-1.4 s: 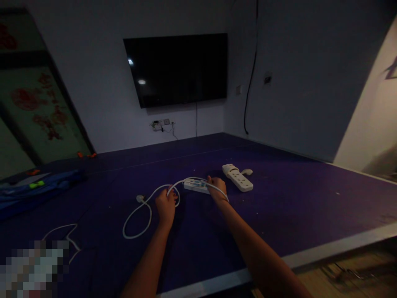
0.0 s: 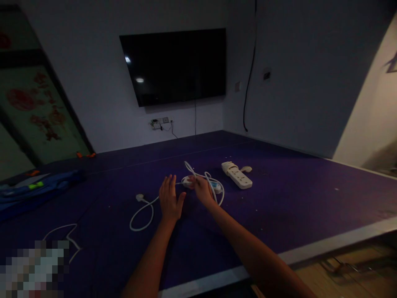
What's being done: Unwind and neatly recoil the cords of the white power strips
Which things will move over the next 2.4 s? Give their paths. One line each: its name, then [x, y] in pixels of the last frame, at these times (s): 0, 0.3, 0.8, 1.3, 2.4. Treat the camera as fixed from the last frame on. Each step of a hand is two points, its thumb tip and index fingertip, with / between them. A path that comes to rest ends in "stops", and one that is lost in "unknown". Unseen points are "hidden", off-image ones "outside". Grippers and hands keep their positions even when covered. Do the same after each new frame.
left hand: [185, 192]/[175, 177] [173, 193]/[167, 180] [154, 187]/[144, 183] [181, 206]/[177, 182] [151, 161]/[171, 158]
right hand: [192, 179]/[188, 181] [216, 165]/[212, 167] [228, 167]/[226, 168] unknown

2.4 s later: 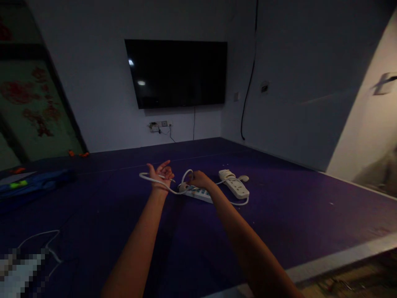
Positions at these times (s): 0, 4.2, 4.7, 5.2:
white power strip with blue sockets: [197, 193] [127, 188] stops
white power strip with wrapped cord: [234, 184] [226, 187] [231, 186] [235, 186]
left hand: [147, 165]/[169, 163] [114, 153]/[116, 155] [115, 152]/[115, 155] [119, 152]/[120, 157]
right hand: [187, 186]/[186, 182] [231, 187]/[227, 185] [215, 179]/[219, 183] [221, 174]/[225, 181]

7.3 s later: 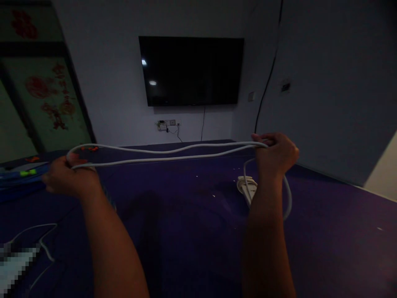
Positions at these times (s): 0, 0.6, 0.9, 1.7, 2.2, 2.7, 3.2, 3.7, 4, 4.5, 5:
white power strip with blue sockets: [108, 199] [121, 190] [114, 194] [97, 206] [99, 191] [101, 174] [128, 186] [151, 184] [162, 192] [170, 188] [205, 182]
left hand: [80, 158]/[83, 158] [114, 157]/[113, 160] [97, 161]/[94, 162] [80, 174]/[75, 170] unknown
right hand: [254, 134]/[257, 140] [288, 139]/[285, 148] [294, 143]/[288, 150] [238, 144]/[237, 149] unknown

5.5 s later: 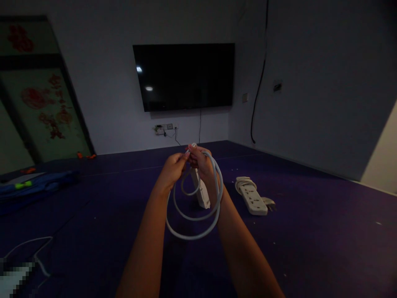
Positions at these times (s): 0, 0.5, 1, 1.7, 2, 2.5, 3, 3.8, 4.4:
white power strip with blue sockets: [201, 188] [195, 186] [194, 189] [195, 192] [200, 196] [201, 196] [196, 193] [187, 196] [193, 202]
left hand: [191, 151]/[188, 162] [172, 147]/[174, 158] [177, 148]/[177, 161] [188, 153]/[184, 167] [185, 150]/[183, 163] [182, 149]/[180, 163] [167, 147]/[168, 159] [174, 148]/[175, 161] [180, 160]/[181, 157]
right hand: [188, 145]/[188, 153] [205, 135]/[191, 151] [227, 130]/[214, 140] [196, 140]/[196, 148] [199, 140]/[196, 152] [194, 147]/[193, 157] [200, 155]/[196, 163] [203, 131]/[196, 132] [176, 146]/[176, 162]

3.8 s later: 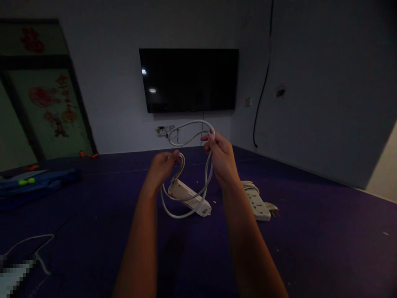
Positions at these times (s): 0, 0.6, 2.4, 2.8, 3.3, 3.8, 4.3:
white power strip with blue sockets: [190, 198] [196, 204] [204, 207] [212, 209] [204, 214] [201, 205] [213, 197]
left hand: [179, 149]/[179, 162] [184, 162]/[184, 159] [193, 168]/[194, 160] [175, 146]/[171, 147] [140, 140]/[143, 149] [124, 138]/[123, 146] [76, 145]/[71, 154]
right hand: [208, 134]/[200, 134] [181, 148]/[179, 164] unknown

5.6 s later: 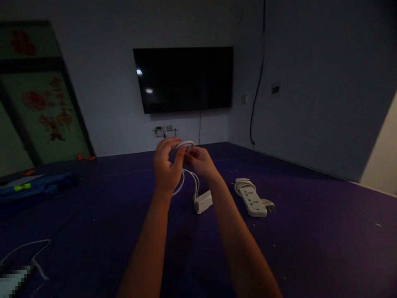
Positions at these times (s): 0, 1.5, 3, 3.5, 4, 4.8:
white power strip with blue sockets: [203, 201] [208, 193] hidden [110, 194] [112, 196] [110, 199]
left hand: [185, 148]/[184, 145] [216, 224]/[203, 192] unknown
right hand: [179, 153]/[178, 155] [217, 170]/[215, 169] [218, 167]/[216, 166] [219, 162]/[217, 160] [221, 161]/[218, 159] [231, 167]/[236, 164]

